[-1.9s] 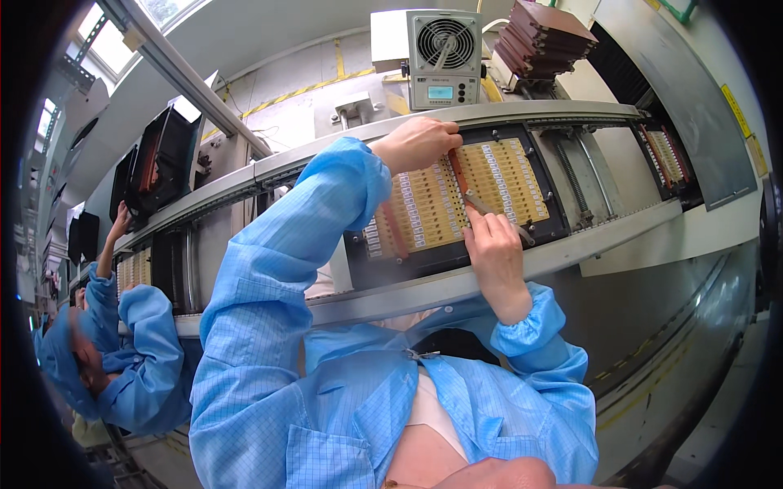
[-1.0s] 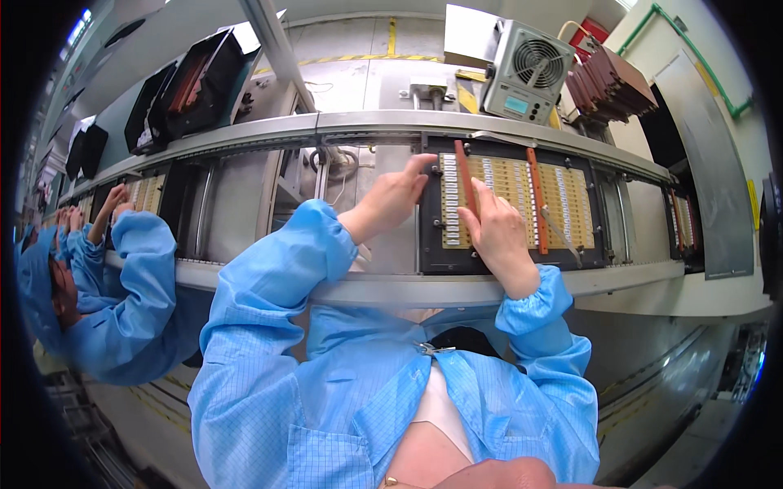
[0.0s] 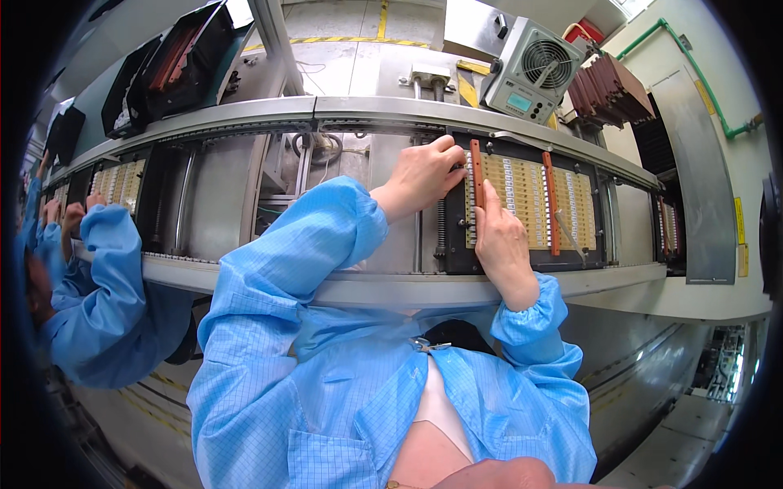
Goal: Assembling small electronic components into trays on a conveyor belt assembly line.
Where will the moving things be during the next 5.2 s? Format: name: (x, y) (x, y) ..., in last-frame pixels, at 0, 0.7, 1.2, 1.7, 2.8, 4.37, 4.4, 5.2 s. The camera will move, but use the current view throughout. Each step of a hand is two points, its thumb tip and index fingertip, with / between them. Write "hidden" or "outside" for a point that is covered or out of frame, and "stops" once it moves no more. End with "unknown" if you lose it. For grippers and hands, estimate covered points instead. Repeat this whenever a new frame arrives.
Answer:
black tray of circuit boards: (524, 205) (525, 206) (525, 206) (525, 206) (525, 206) (540, 206) (542, 202) (532, 205)
orange bar: (478, 189) (478, 187) (479, 204) hidden (500, 195) (499, 191) (499, 186) (564, 216)
thin metal clamp strip: (521, 139) (521, 139) (555, 146) (558, 151) (516, 172) hidden hidden hidden
left hand: (464, 169)/(460, 163) (435, 160)/(464, 156) (527, 142)/(515, 135) (545, 145)/(531, 138) (476, 199)/(471, 187) (190, 192)/(181, 185) (186, 196)/(178, 189) (182, 196)/(177, 193)
right hand: (480, 212)/(488, 183) (460, 231)/(472, 196) (452, 231)/(467, 200) (454, 231)/(462, 202) (468, 230)/(481, 203) (507, 222)/(512, 197) (507, 221)/(512, 196) (462, 205)/(473, 207)

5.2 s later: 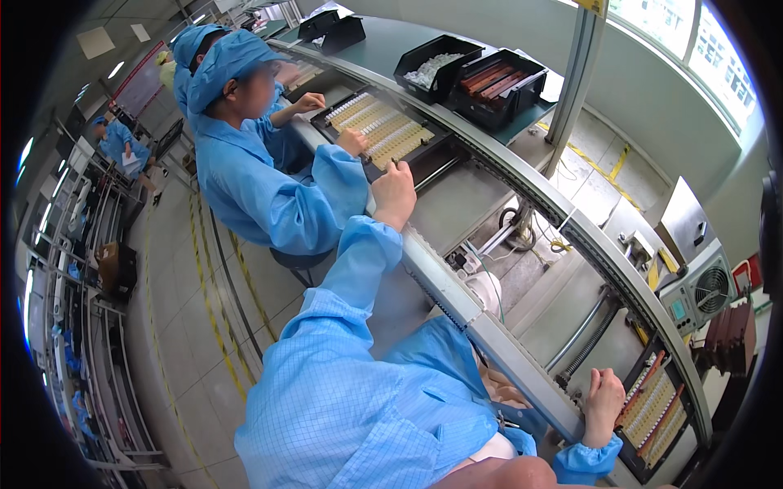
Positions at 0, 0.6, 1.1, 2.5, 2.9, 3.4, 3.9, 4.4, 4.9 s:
black tray of circuit boards: (650, 410) (664, 434) (680, 456) stops
black tray of circuit boards: (379, 130) (379, 130) (379, 130) (486, 234) (546, 291) (558, 315) (577, 348) (597, 345) (604, 352)
left hand: (402, 179)/(400, 172) (404, 184)/(401, 180) (392, 180)/(389, 177) (496, 306)/(509, 299) (559, 391)/(573, 385) (493, 105)/(496, 95) (514, 112)/(519, 106) (542, 138)/(549, 127) (575, 137)/(587, 130)
right hand: (597, 372)/(601, 379) (626, 395)/(631, 399) (593, 377)/(593, 380) (586, 381)/(588, 379) (610, 359)/(610, 356) (639, 355)/(639, 351) (645, 378)/(645, 374) (656, 372)/(655, 369) (662, 375)/(675, 364)

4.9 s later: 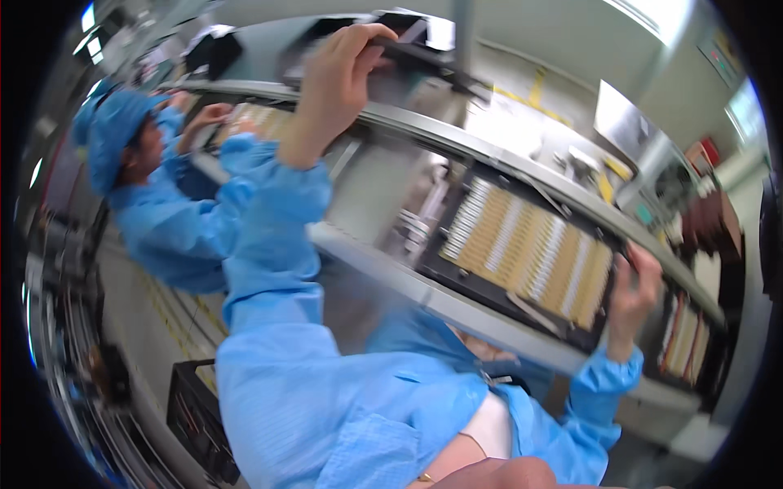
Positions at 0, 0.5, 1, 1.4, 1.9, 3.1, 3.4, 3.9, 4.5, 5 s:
black tray of circuit boards: (526, 253) (553, 265) stops
black bar: (431, 64) (583, 275) (627, 284) (620, 271) (643, 299) (573, 278) (571, 277) (565, 272) (560, 290) (572, 280)
black bar: (431, 68) (582, 276) (629, 285) (620, 274) (645, 301) (524, 263) (524, 263) (524, 251) stops
thin metal clamp strip: (533, 314) (533, 314) (533, 314) (533, 314) (550, 326) (546, 333) (546, 333) (546, 329) (574, 311) (630, 337)
thin metal clamp strip: (541, 193) (532, 206) (568, 212) stops
left hand: (381, 55)/(390, 43) (538, 217)/(542, 199) (565, 213)/(568, 203) (535, 257)/(533, 243) (504, 321)/(512, 307) (537, 246)/(543, 234) (534, 240)/(533, 238) (526, 324)/(525, 313) (569, 281)/(570, 280) (549, 225)/(556, 215)
right hand: (619, 261)/(632, 245) (557, 283)/(556, 284) (615, 278)/(610, 277) (617, 266)/(606, 259) (648, 293)/(635, 280) (572, 269)/(587, 248) (571, 267)/(583, 248) (561, 265)/(578, 247) (574, 275)/(580, 250) (592, 265)/(585, 251)

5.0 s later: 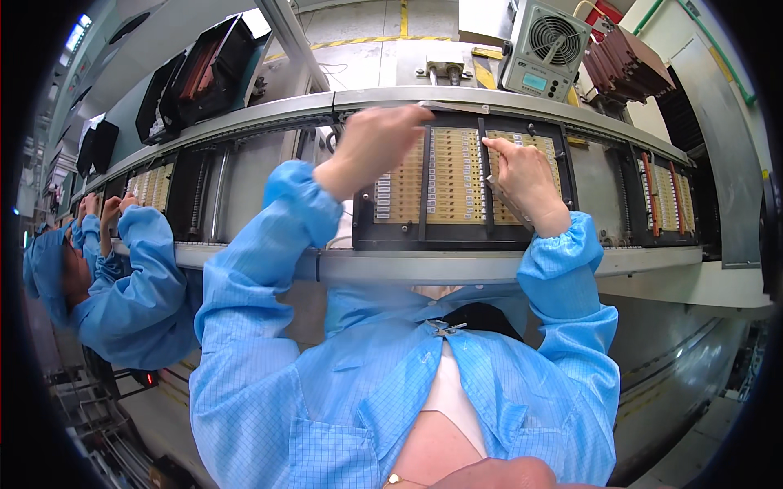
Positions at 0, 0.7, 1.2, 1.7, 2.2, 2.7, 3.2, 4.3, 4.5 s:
black tray of circuit boards: (462, 178) (521, 180) (547, 179) (558, 180) stops
black bar: (486, 177) (568, 179) stops
black bar: (425, 181) (494, 175) (490, 168) (480, 168) (466, 186) hidden hidden (493, 174) (495, 174)
thin metal clamp strip: (455, 106) (455, 106) (455, 106) (455, 106) (541, 119) (539, 122) (494, 136) (499, 142) (501, 142)
left hand: (421, 134)/(424, 120) (426, 153)/(437, 133) (457, 152)/(469, 134) (437, 129)/(450, 125) (534, 119)/(527, 114) (554, 124)/(533, 114) (498, 173)/(492, 161) (471, 149)/(496, 135) (469, 151)/(497, 137)
right hand: (500, 153)/(486, 142) (487, 191)/(494, 159) (492, 180)/(492, 150) (477, 204)/(487, 168) (464, 216)/(472, 181) (455, 211)/(462, 180) (476, 210)/(485, 178) (491, 210)/(498, 184) (493, 211)/(498, 184)

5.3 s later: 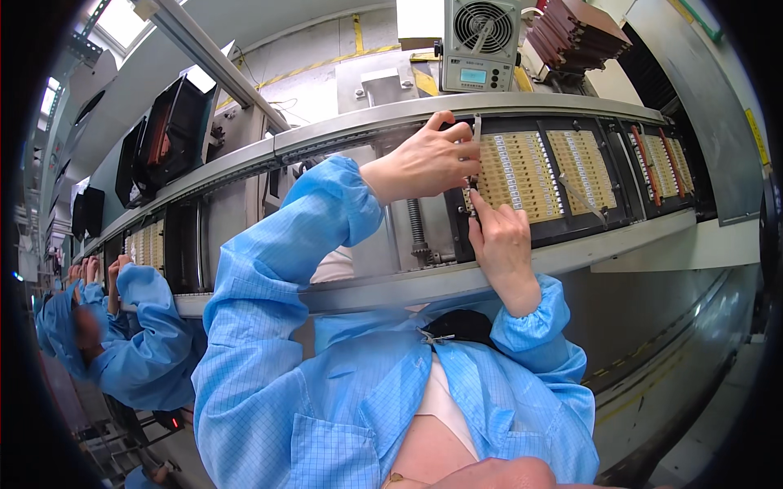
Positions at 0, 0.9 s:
black bar: (472, 185) (491, 185)
left hand: (463, 184)/(475, 174) (464, 177)/(492, 164)
right hand: (474, 221)/(474, 194) (495, 214)/(494, 189)

